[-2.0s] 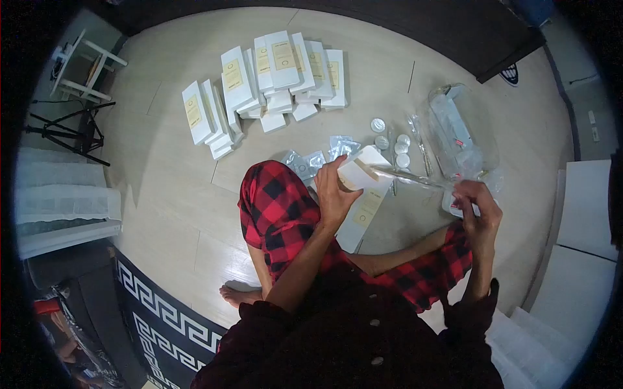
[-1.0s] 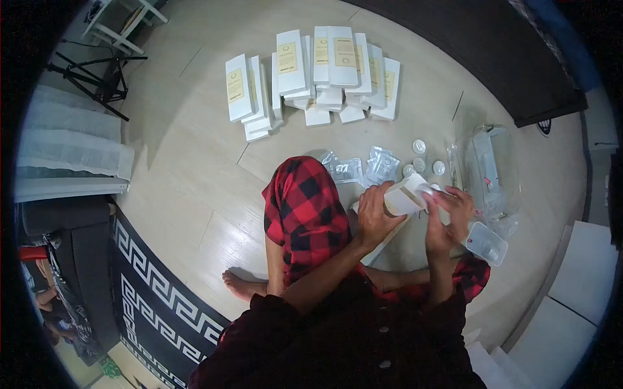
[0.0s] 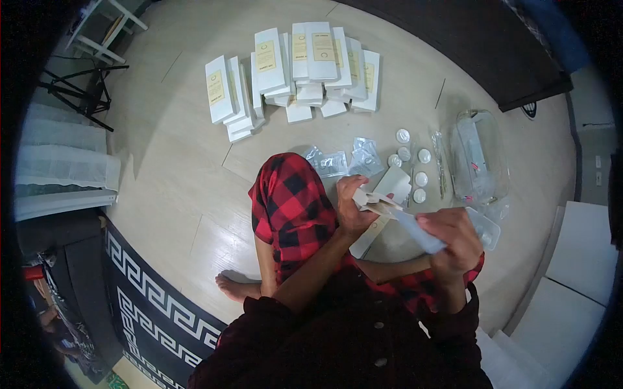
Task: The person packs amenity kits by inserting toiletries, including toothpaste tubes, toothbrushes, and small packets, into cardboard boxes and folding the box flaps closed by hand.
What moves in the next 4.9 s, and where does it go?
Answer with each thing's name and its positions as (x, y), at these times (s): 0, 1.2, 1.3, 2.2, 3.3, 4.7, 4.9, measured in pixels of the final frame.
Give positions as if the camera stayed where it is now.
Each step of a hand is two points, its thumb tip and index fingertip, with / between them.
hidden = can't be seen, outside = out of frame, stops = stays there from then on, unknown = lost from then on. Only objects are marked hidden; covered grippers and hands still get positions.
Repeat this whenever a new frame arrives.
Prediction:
white cardboard box with yellow label: (375, 204) (383, 190) (383, 197) (378, 187) (377, 183) (372, 180) (371, 178)
clear plastic bag: (475, 156) (475, 156) (475, 156) (475, 156) (475, 156) (479, 157) (493, 161)
bunch of mini toothpaste tubes: hidden hidden hidden (463, 188) (458, 210) (429, 213) (429, 213)
left hand: (391, 198)/(362, 178) (387, 199)/(373, 178) (385, 203)/(375, 179) (383, 199)/(371, 174) (382, 197)/(367, 171) (380, 195)/(362, 170) (379, 195)/(359, 169)
right hand: (434, 228)/(435, 217) (422, 210)/(419, 200) (454, 185)/(457, 176) (460, 185)/(464, 170) (457, 212)/(456, 208) (466, 175)/(477, 167) (506, 168)/(507, 168)

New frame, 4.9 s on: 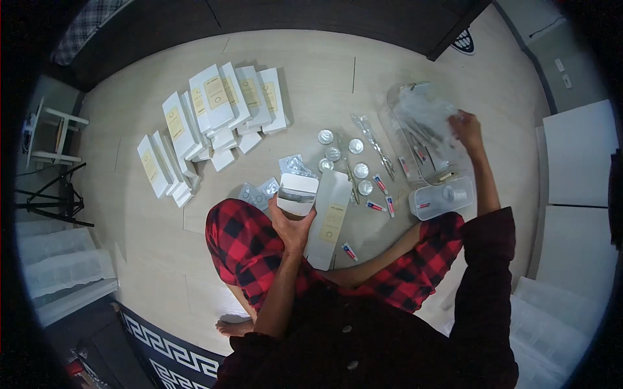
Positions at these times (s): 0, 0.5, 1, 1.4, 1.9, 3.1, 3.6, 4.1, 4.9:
white cardboard box with yellow label: (296, 196) (295, 195) (293, 194) (293, 194) (295, 193) (297, 198) (308, 200) (310, 199) (315, 199)
clear plastic bag: (430, 119) (440, 132) (454, 116) (466, 130) stops
small clear plastic tub: (441, 197) (441, 197) (441, 197) (441, 197) (441, 197) (443, 197) (435, 202) (437, 200) (407, 206)
bunch of mini toothpaste tubes: (413, 159) (413, 159) (413, 159) (403, 129) (409, 159) (354, 227) stops
left hand: (312, 208)/(281, 193) (311, 206)/(278, 192) (311, 203)/(277, 192) (311, 203)/(278, 191) (312, 203)/(278, 192) (314, 208)/(280, 196) (320, 214)/(288, 196) (322, 215)/(291, 196) (324, 215)/(294, 196)
right hand: (448, 120)/(451, 119) (418, 155)/(417, 141) (454, 130)/(461, 129) (411, 134)/(408, 120) (411, 165)/(408, 148) (426, 199)/(427, 193) (438, 199)/(441, 195) (417, 202)/(419, 197) (383, 214)/(381, 208)

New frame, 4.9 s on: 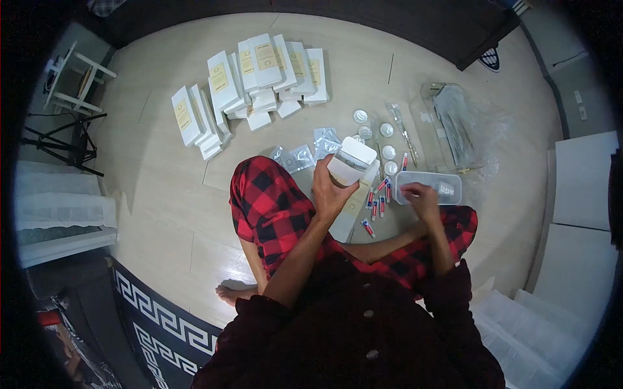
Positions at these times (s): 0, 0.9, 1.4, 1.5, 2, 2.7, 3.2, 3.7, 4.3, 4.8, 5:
white cardboard box with yellow label: (350, 162) (352, 161) (360, 170) (363, 173) (380, 177) (390, 200) (376, 218) (379, 218) (381, 212) (373, 225) (370, 219)
small clear plastic tub: (428, 189) (450, 193) stops
mini toothpaste tube: hidden (435, 194) (403, 175) (386, 172) hidden hidden hidden hidden hidden hidden hidden
left hand: (356, 180)/(332, 156) (355, 182)/(331, 156) (362, 190)/(342, 161) (366, 194)/(347, 164) (392, 201)/(360, 168) (392, 217)/(372, 187) (378, 201)/(373, 182) (394, 224)/(369, 179) (393, 223)/(370, 184) (383, 202)/(379, 187) (368, 187)/(362, 179)
right hand: (405, 194)/(404, 187) (439, 198)/(434, 193) (428, 183)/(418, 163) (413, 176)/(400, 159) (392, 194)/(394, 176) (394, 207)/(395, 193) (395, 193)/(397, 182) (393, 199)/(391, 193) (386, 191)/(385, 185) (389, 198)/(391, 189) (379, 196)/(384, 181)

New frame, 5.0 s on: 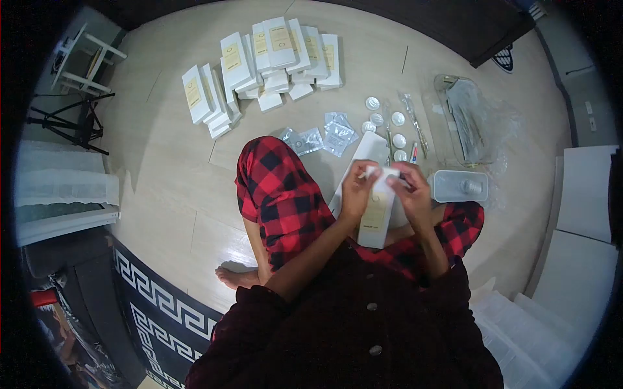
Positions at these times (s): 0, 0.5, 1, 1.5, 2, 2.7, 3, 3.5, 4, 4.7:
white cardboard box with yellow label: (377, 206) (365, 155) (301, 81) (302, 106) stops
white cardboard box with yellow label: (360, 165) (360, 165) (360, 165) (382, 165) (475, 168) (450, 164) (448, 151) (427, 186) (420, 194) (412, 196)
left hand: (377, 172)/(372, 163) (335, 134)/(333, 132) (277, 80)/(271, 83) (370, 182)/(351, 144) (407, 185)/(391, 140) (382, 141)/(378, 146) (372, 133)/(374, 140) (384, 164)/(382, 158) (395, 186)/(389, 158) (416, 208)/(398, 166)
right hand: (388, 181)/(394, 167) (411, 182)/(414, 165) (370, 198)/(376, 179) (371, 164)/(378, 147) (413, 151)/(417, 149) (391, 185)/(387, 178) (394, 184)/(388, 180) (399, 185)/(412, 168) (409, 180)/(416, 167) (425, 173)/(420, 166)

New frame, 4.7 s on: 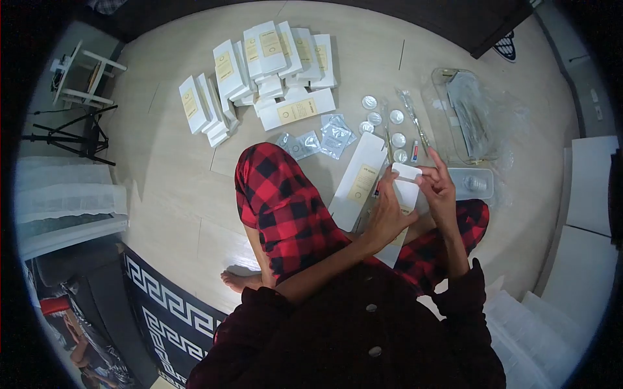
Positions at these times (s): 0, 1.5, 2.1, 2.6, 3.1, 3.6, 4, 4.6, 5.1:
white cardboard box with yellow label: (400, 204) (406, 207) (401, 207) (420, 168) (360, 152) (360, 149) (357, 146) (361, 149) (354, 144)
small round white soap: (400, 156) (400, 156) (400, 156) (400, 156) (399, 157) (381, 140) hidden hidden hidden
mini toothpaste tube: hidden hidden hidden hidden (387, 173) (387, 173) (395, 174) (366, 137) hidden
left hand: (415, 211)/(393, 169) (416, 218)/(390, 172) (416, 215)/(390, 172) (368, 164)/(356, 133) (354, 172)/(342, 135) (357, 171)/(340, 136) (354, 166)/(334, 133) (359, 170)/(339, 136) (353, 165)/(328, 134)
right hand: (421, 175)/(416, 168) (403, 181)/(403, 178) (400, 194)/(399, 182) (440, 147)/(439, 143) (397, 159)/(403, 155) (380, 141)/(385, 134) (389, 174)/(394, 165) (387, 135)/(389, 125) (385, 102)/(391, 89)

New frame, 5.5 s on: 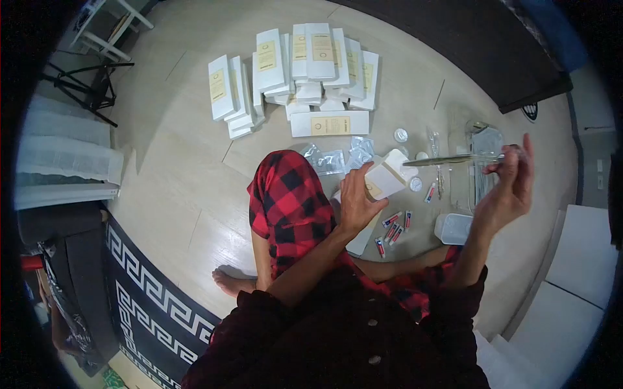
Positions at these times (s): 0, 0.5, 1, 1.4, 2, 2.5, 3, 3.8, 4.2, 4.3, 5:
white cardboard box with yellow label: (387, 177) (373, 174) (341, 149) (390, 178) (416, 216) (406, 244) (405, 255) (404, 261) stops
small translucent packet: (361, 152) (361, 152) (375, 160) (410, 169) hidden hidden hidden hidden hidden hidden hidden
left hand: (383, 199)/(370, 163) (383, 198)/(360, 163) (359, 171)/(326, 149) (385, 202)/(369, 164) (415, 243)/(399, 201) (407, 231)/(405, 208) (414, 231)/(416, 226) (407, 237)/(411, 221) (411, 225)/(411, 224) stops
right hand: (511, 152)/(520, 138) (375, 164)/(380, 163) (375, 165)/(378, 154) (438, 169)/(437, 159) (440, 212)/(442, 206) (419, 228)/(424, 218) (425, 229)/(429, 219) (423, 238)/(420, 228) (422, 233)/(418, 227) stops

